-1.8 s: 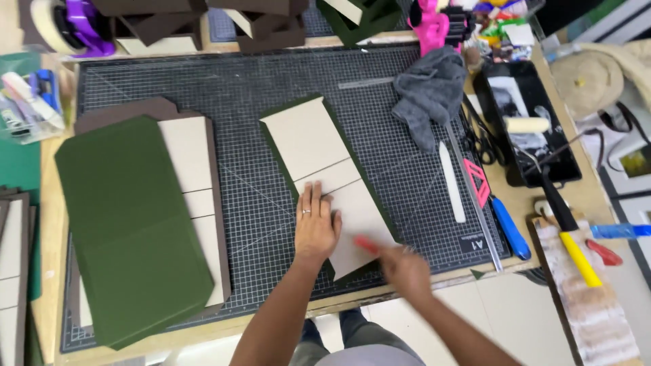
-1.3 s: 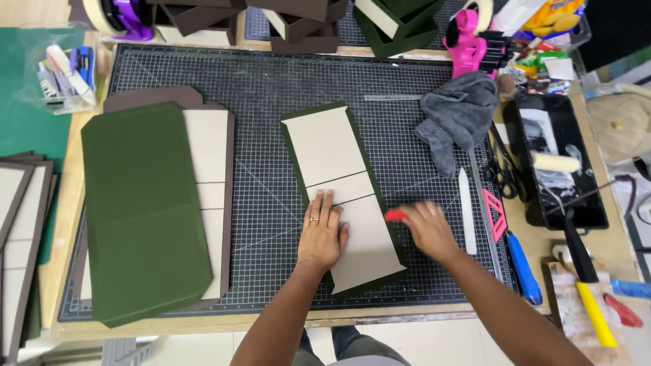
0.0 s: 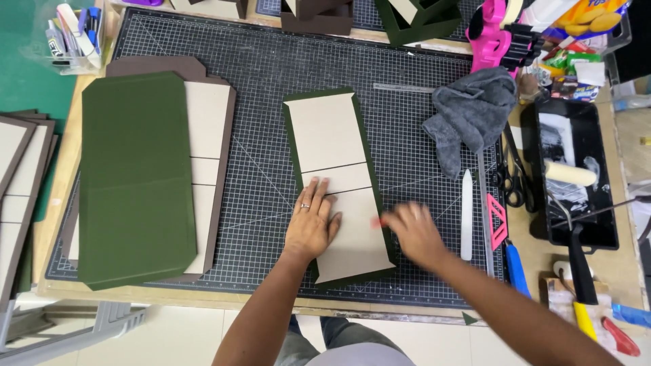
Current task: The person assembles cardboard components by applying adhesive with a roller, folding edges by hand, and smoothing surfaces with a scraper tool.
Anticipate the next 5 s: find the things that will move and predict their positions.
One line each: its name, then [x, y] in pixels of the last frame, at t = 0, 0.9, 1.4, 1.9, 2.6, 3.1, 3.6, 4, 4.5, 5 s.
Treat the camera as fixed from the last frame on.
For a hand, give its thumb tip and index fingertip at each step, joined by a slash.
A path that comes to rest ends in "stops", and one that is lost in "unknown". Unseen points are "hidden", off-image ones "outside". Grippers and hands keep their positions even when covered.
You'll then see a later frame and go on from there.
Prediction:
green-edged three-panel cardboard cover: [339, 186] [339, 186] [339, 186] [339, 186] [339, 186] [339, 186] [339, 186] [339, 186] [339, 183] [326, 184]
red plastic scraper: [380, 222] [394, 266] [375, 162] [351, 88] [371, 157] [371, 160] [374, 184] [417, 161] [433, 172] [433, 172]
left hand: [343, 214]/[334, 198] [343, 215]/[334, 197] [343, 214]/[334, 197] [339, 211]/[333, 195] [342, 214]/[334, 198] [342, 214]/[334, 198] [343, 214]/[334, 197] [342, 215]/[332, 198] [323, 160]/[302, 147] [344, 127]/[341, 108]
right hand: [394, 222]/[382, 218] [406, 264]/[397, 257] [382, 166]/[380, 160] [362, 92]/[358, 86] [379, 159]/[376, 154] [381, 163]/[376, 159] [386, 185]/[379, 181] [414, 167]/[421, 150] [350, 159]/[376, 135] [380, 171]/[385, 162]

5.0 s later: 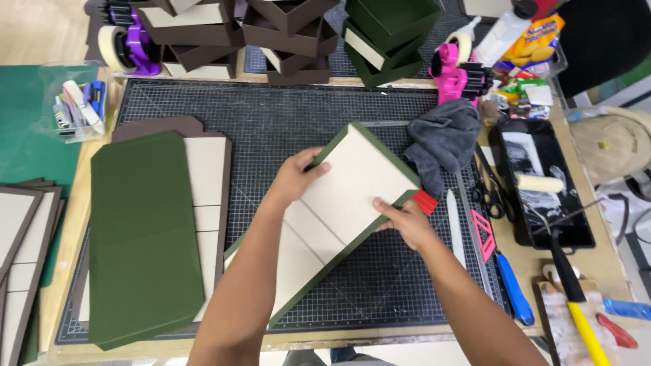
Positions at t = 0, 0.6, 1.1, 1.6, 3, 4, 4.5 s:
green-edged three-panel cardboard cover: [323, 220] [321, 221] [319, 226] [319, 225] [321, 235] [379, 284] [383, 285]
red plastic scraper: [423, 201] [423, 201] [411, 200] [399, 164] [443, 232] [461, 263] [461, 263]
left hand: [334, 166]/[329, 150] [382, 227]/[377, 196] [378, 216]/[369, 208] [380, 218]/[369, 211] [360, 264]/[357, 231] [415, 216]/[411, 216] [417, 220]/[414, 222]
right hand: [371, 203]/[375, 194] [402, 223]/[407, 202] [413, 207]/[415, 193] [406, 177]/[399, 154] [437, 242]/[446, 223] [425, 223]/[429, 208] [425, 225]/[428, 221]

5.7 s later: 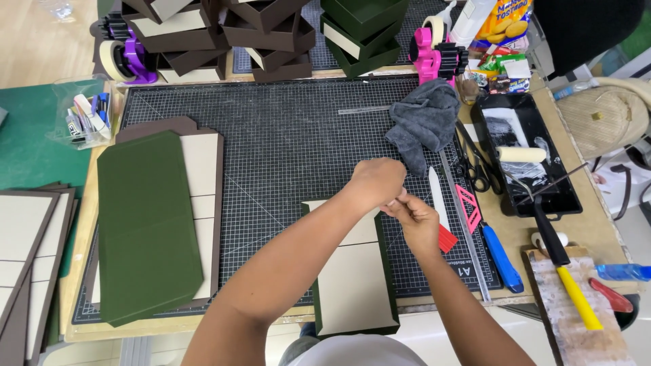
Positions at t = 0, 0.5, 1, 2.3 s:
green-edged three-panel cardboard cover: [352, 260] [348, 261] [343, 263] [332, 252]
left hand: [399, 190]/[390, 191] [395, 186]/[392, 191] [390, 182]/[391, 187] [310, 189]/[312, 184]
right hand: [390, 199]/[388, 191] [390, 205]/[386, 196] [391, 205]/[386, 199] [347, 185]/[348, 190]

